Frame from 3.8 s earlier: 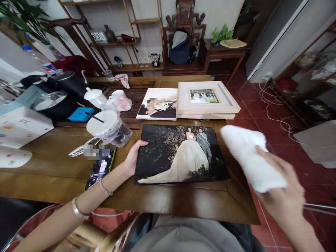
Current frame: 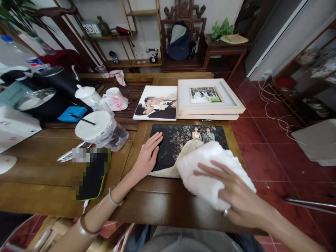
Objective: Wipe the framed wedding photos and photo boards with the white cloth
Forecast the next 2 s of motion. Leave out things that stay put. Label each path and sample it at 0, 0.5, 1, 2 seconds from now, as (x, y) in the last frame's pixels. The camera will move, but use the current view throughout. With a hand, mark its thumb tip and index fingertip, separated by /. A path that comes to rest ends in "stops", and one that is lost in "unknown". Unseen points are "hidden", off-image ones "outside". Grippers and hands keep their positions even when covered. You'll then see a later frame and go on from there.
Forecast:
white cloth: (214, 174) (215, 135) (206, 181) (203, 181)
right hand: (224, 202)/(217, 207) (205, 136)/(207, 139) (219, 216)/(213, 221) (217, 214)/(210, 221)

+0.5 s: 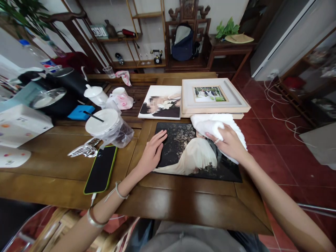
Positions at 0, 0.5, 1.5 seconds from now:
white cloth: (219, 133) (209, 178) (207, 178)
right hand: (208, 135)/(210, 138) (223, 213)/(216, 218) (220, 212)/(213, 218)

